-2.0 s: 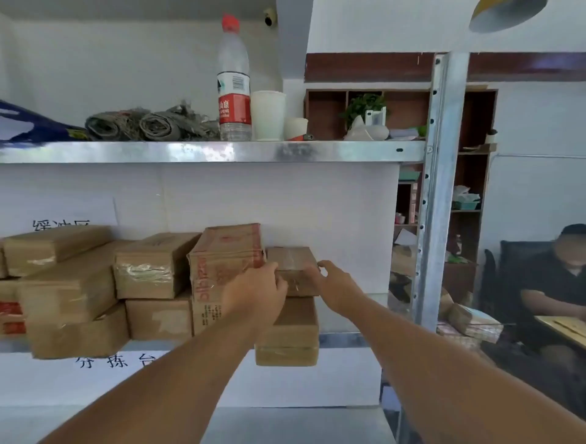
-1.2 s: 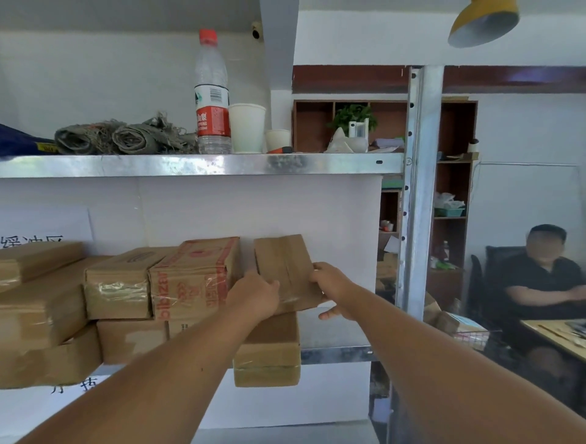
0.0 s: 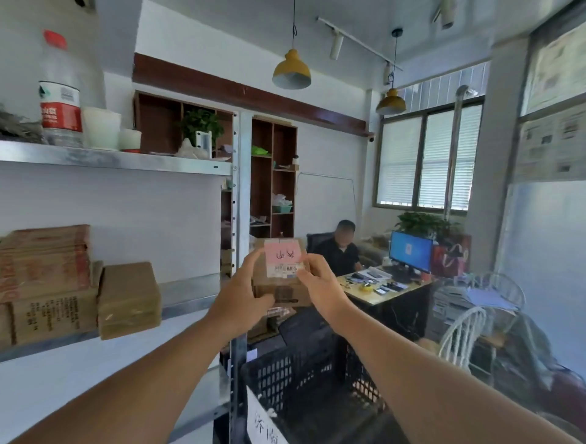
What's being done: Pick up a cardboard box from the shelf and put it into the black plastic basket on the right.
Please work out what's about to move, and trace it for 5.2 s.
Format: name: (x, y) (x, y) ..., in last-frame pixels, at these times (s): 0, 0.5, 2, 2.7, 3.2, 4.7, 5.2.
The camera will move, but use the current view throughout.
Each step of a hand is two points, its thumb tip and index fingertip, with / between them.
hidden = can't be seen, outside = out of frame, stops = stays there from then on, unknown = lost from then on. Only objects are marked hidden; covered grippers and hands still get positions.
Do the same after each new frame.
small cardboard box with pink note: (281, 272) (383, 330) (371, 359) (341, 376) (341, 380) hidden hidden
left hand: (271, 298)/(267, 248) (375, 369)/(361, 307) (356, 387)/(361, 335) (327, 393)/(343, 372) (326, 390)/(343, 376) (86, 327)/(70, 280) (85, 330)/(75, 299)
right hand: (298, 271)/(297, 260) (399, 350)/(399, 306) (382, 388)/(388, 357) (340, 387)/(349, 379) (335, 387)/(347, 382) (102, 326)/(121, 272) (113, 318)/(134, 280)

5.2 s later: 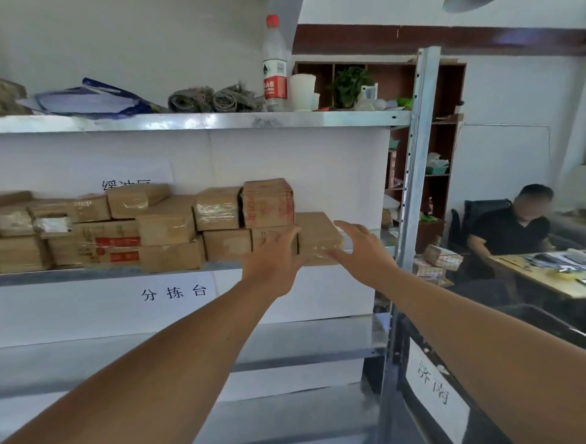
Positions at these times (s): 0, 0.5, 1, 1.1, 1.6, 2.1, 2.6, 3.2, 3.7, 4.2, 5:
long cardboard box with green note: (318, 237) (325, 234) (341, 220) (349, 214) (449, 259) outside outside outside outside outside outside
left hand: (309, 251)/(299, 229) (313, 227)/(310, 238) (334, 239)/(321, 223) (337, 239)/(326, 223) (389, 232)/(404, 252) outside outside outside outside outside outside
right hand: (326, 246)/(336, 220) (335, 222)/(333, 234) (357, 237)/(360, 225) (366, 245)/(372, 223) (519, 228)/(473, 247) outside outside outside outside outside outside

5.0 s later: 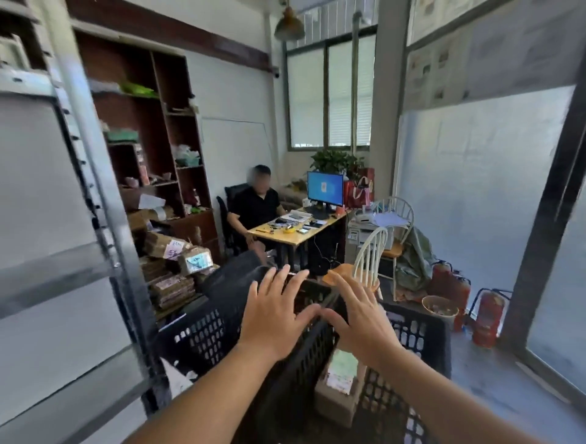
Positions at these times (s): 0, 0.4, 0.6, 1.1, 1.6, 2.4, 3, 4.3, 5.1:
red-printed cardboard box with pink note: outside outside outside outside outside outside outside (278, 296) (391, 360)
left hand: (318, 301)/(305, 268) outside unknown
right hand: (320, 304)/(331, 266) outside unknown

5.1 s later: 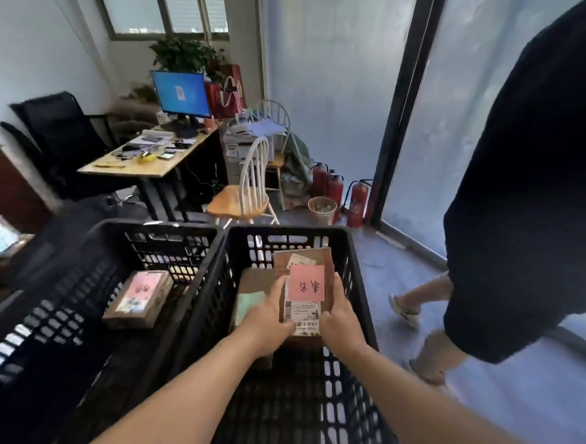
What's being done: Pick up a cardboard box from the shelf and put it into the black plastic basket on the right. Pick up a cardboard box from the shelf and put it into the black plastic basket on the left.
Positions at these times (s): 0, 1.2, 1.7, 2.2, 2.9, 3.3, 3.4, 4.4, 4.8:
left hand: (294, 322)/(287, 272) (293, 311)/(281, 289) (291, 293)/(279, 265) (232, 252)/(216, 217) unknown
right hand: (320, 311)/(326, 269) (312, 300)/(313, 277) (301, 290)/(303, 258) (259, 250)/(263, 200) unknown

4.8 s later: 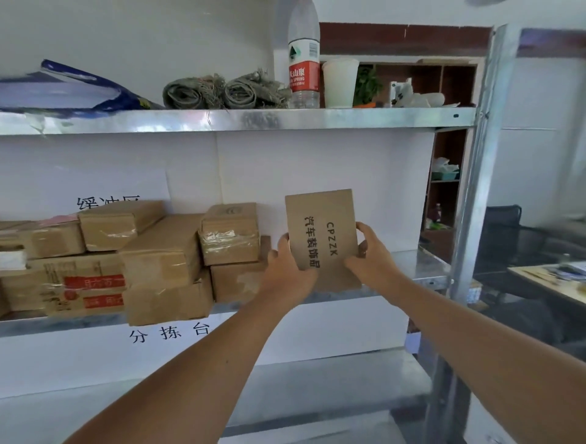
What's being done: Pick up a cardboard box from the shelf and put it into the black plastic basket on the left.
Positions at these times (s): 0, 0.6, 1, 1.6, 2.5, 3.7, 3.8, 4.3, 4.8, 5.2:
black-lettered cardboard box with blue note: (323, 241) (479, 334) outside outside outside outside outside outside outside hidden
left hand: (311, 268)/(294, 235) (408, 296)/(419, 323) outside outside (578, 372)/outside outside outside outside outside (403, 295)/(392, 259)
right hand: (352, 259)/(349, 224) (570, 319)/(533, 320) outside outside outside outside outside outside outside (425, 294)/(431, 248)

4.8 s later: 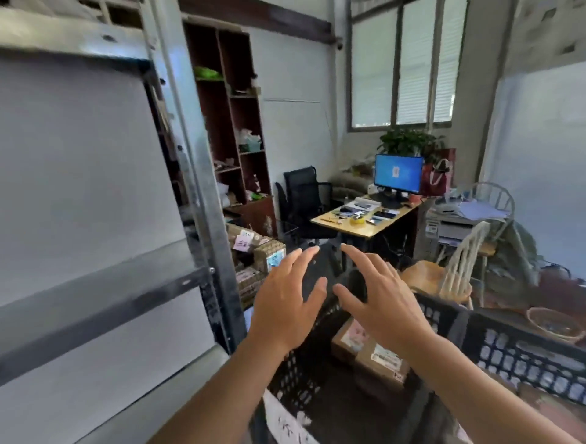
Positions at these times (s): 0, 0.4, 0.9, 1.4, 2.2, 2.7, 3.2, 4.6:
taped cardboard box with round logo and blue note: outside outside outside outside hidden hidden hidden (319, 348)
left hand: (322, 276)/(314, 245) outside unknown
right hand: (335, 283)/(344, 239) outside unknown

